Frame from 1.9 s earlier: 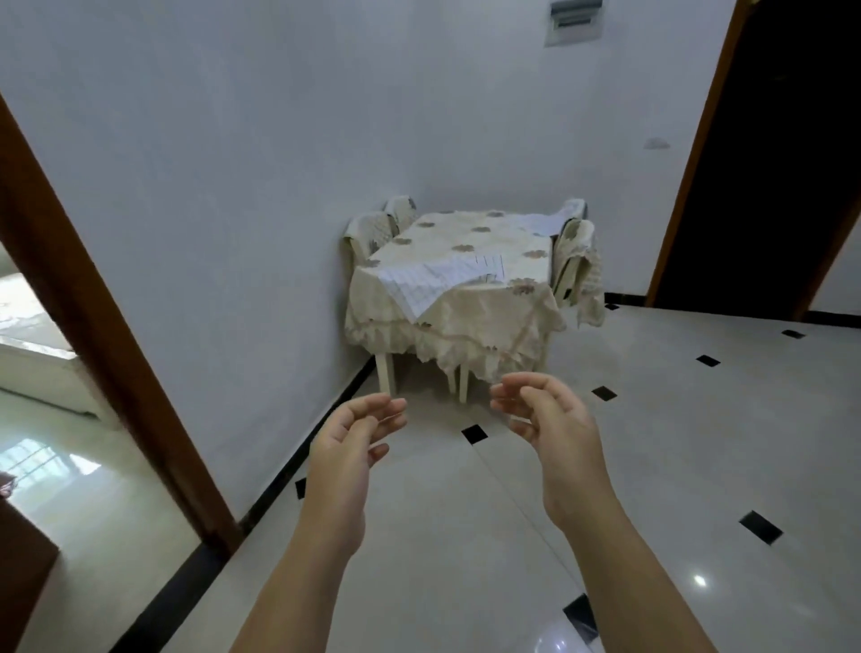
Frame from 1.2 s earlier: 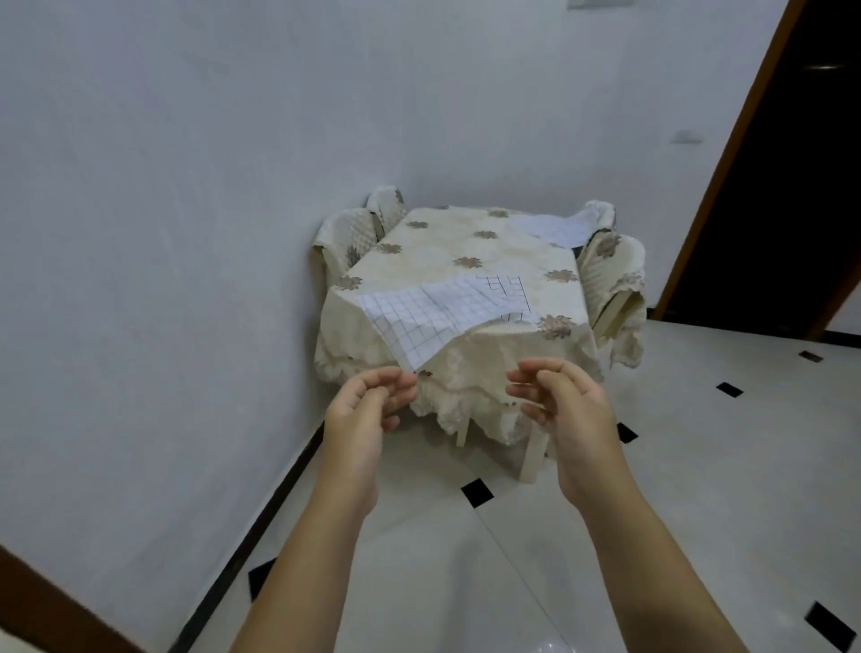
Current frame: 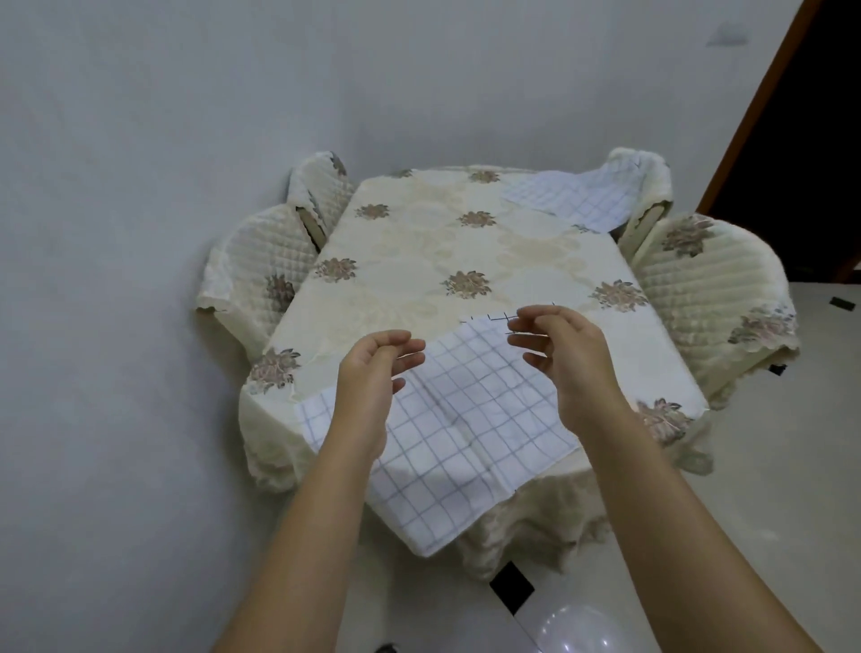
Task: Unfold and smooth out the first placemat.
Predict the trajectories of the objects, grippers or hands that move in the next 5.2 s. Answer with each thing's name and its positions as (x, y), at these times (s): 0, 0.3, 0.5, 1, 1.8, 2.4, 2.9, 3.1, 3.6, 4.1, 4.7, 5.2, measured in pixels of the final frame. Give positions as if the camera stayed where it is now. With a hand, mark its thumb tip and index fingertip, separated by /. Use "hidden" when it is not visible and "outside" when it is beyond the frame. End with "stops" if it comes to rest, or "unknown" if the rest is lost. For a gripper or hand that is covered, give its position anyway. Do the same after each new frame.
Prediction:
white grid-pattern placemat: (451, 424) (451, 424) (451, 424) (451, 426) (450, 430) (456, 405) (496, 342) (503, 337) (492, 333) (454, 332) (448, 342) (448, 343)
left hand: (390, 350)/(408, 333) (392, 328)/(404, 318) (421, 342)/(432, 334) (460, 365)/(468, 367) (462, 378)/(464, 377) (468, 366)/(469, 362) (501, 331)/(493, 321) (512, 348)/(504, 340) (478, 330)/(481, 339) (408, 285)/(430, 305) (400, 320)/(402, 320) (404, 319)/(397, 314)
right hand: (536, 322)/(516, 310) (502, 310)/(485, 299) (523, 328)/(509, 320) (534, 345)/(532, 350) (530, 368)/(535, 367) (516, 296)/(516, 305) (595, 266)/(590, 270) (597, 276)/(598, 284) (511, 256)/(515, 257) (434, 267)/(436, 273) (474, 330)/(484, 333) (480, 340)/(484, 340)

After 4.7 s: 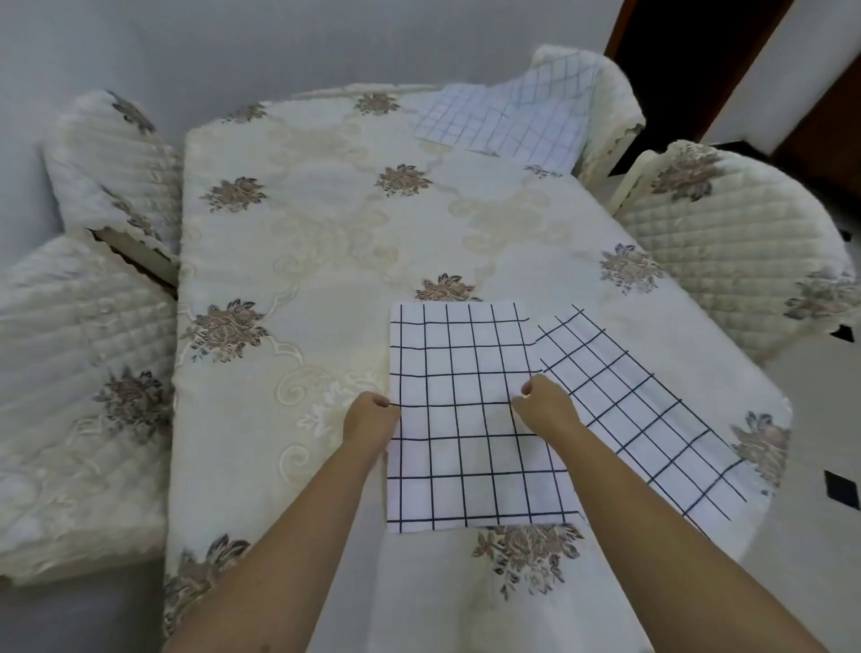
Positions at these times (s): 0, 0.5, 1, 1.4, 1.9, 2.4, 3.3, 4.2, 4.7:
white grid-pattern placemat: (467, 411) (465, 410) (417, 404) (346, 423) (307, 382) (359, 434) stops
left hand: (393, 409)/(394, 405) (398, 406)/(375, 389) (345, 423)/(321, 417) (280, 444)/(259, 443) (235, 438)/(250, 449) (288, 491)/(267, 496) (334, 437)/(315, 402) (355, 448)/(335, 423) (363, 458)/(347, 418)
right hand: (516, 398)/(524, 392) (522, 404)/(533, 407) (474, 388)/(465, 378) (373, 384)/(372, 385) (358, 370)/(339, 350) (440, 418)/(442, 416) (365, 427)/(364, 412) (409, 417)/(417, 371) (366, 453)/(361, 411)

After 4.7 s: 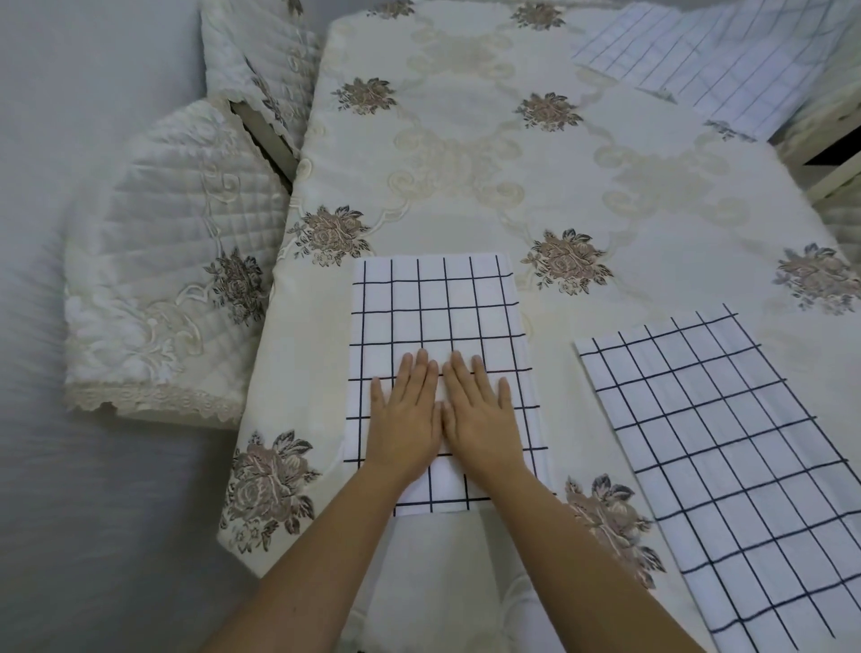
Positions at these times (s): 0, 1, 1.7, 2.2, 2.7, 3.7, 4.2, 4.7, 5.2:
left hand: (440, 402)/(431, 357) (433, 444)/(422, 411) (410, 440)/(399, 404) (404, 452)/(401, 417) (416, 419)/(404, 373) (423, 341)/(415, 319) (404, 309)/(392, 284) (427, 295)/(420, 264) (383, 283)/(371, 253)
right hand: (445, 398)/(446, 354) (446, 435)/(447, 407) (487, 426)/(500, 388) (496, 438)/(502, 389) (470, 406)/(476, 357) (456, 332)/(458, 304) (481, 300)/(486, 276) (434, 289)/(432, 262) (495, 277)/(499, 246)

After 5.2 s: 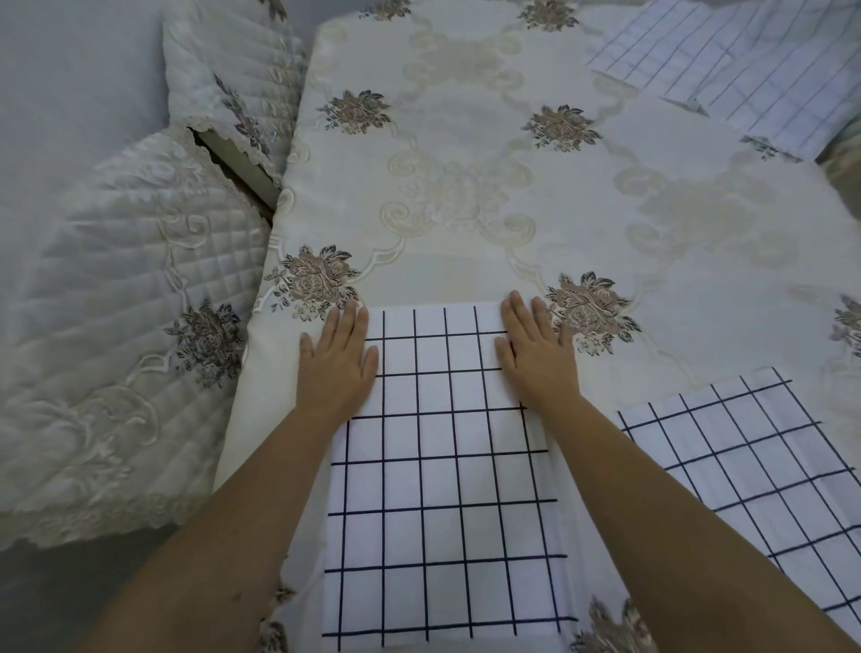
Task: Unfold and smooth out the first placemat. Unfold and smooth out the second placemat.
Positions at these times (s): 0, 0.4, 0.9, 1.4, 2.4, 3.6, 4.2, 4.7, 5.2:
white grid-pattern placemat: (770, 509) (770, 509) (770, 509) (770, 509) (770, 509) (770, 509) (691, 521) (680, 518) (682, 512)
left hand: (373, 343)/(360, 305) (434, 362)/(425, 320) (372, 383)/(356, 339) (432, 470)/(421, 436) (421, 553)/(413, 494) (490, 599)/(465, 532) (730, 629)/(693, 578) (709, 615)/(684, 599) (685, 587)/(709, 603)
right hand: (503, 334)/(507, 295) (436, 365)/(436, 322) (502, 369)/(512, 321) (446, 453)/(455, 415) (440, 539)/(450, 493) (628, 564)/(604, 531) outside outside outside

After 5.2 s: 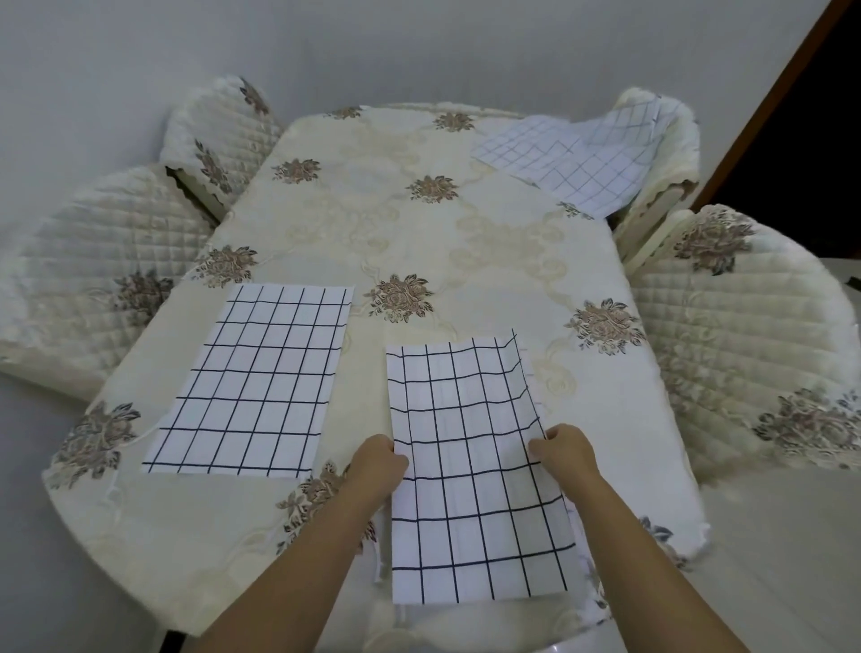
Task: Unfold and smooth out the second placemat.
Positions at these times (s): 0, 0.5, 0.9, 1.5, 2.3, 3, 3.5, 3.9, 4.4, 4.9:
white grid-pattern placemat: (471, 462) (468, 448) (471, 449) (464, 449) (459, 445) (473, 421) (513, 376) stops
left hand: (393, 460)/(388, 455) (411, 429)/(397, 423) (396, 435)/(388, 429) (392, 427)/(380, 439) (394, 443)/(378, 440) (393, 419)/(392, 412) (433, 372)/(438, 363) (441, 410)/(439, 379) (465, 418)/(462, 391) (454, 411)/(439, 375)
right hand: (541, 449)/(553, 446) (527, 427)/(538, 424) (544, 433)/(551, 435) (540, 433)/(547, 432) (523, 428)/(528, 423) (536, 409)/(548, 405) (592, 378)/(597, 367) (564, 364)/(580, 349) (499, 420)/(511, 392) (557, 397)/(569, 394)

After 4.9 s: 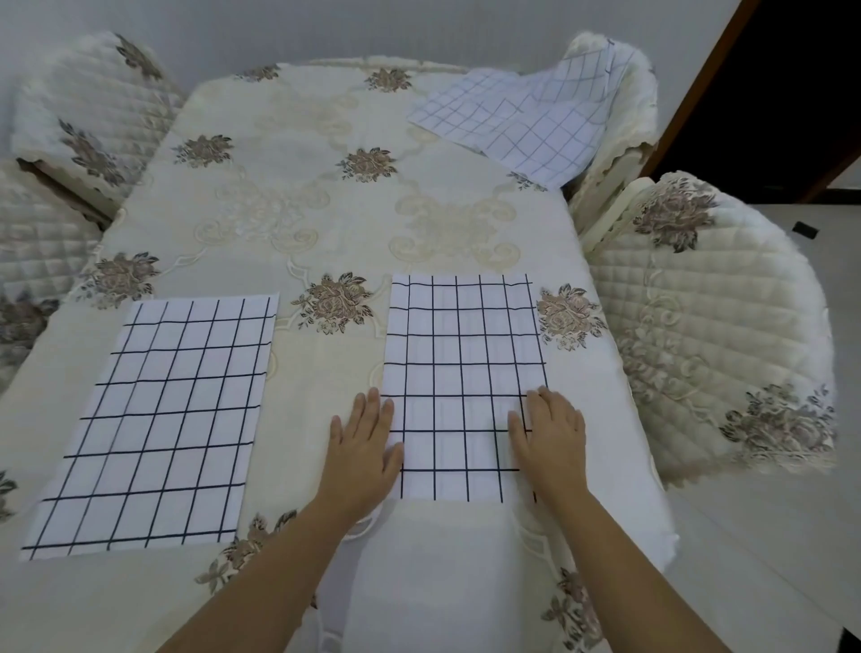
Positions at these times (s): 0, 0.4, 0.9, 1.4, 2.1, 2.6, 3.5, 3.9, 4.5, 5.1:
left hand: (399, 440)/(382, 394) (434, 432)/(433, 409) (394, 430)/(389, 395) (445, 409)/(439, 366) (407, 363)/(396, 344) (445, 352)/(442, 338) (435, 320)/(433, 318) (438, 302)/(432, 274) (403, 294)/(393, 264) (420, 306)/(412, 280)
right hand: (513, 412)/(528, 400) (447, 436)/(448, 402) (532, 423)/(540, 383) (440, 381)/(441, 352) (519, 355)/(525, 344) (457, 325)/(454, 300) (460, 306)/(457, 282) (458, 297)/(464, 271) (506, 292)/(520, 265) (485, 302)/(492, 275)

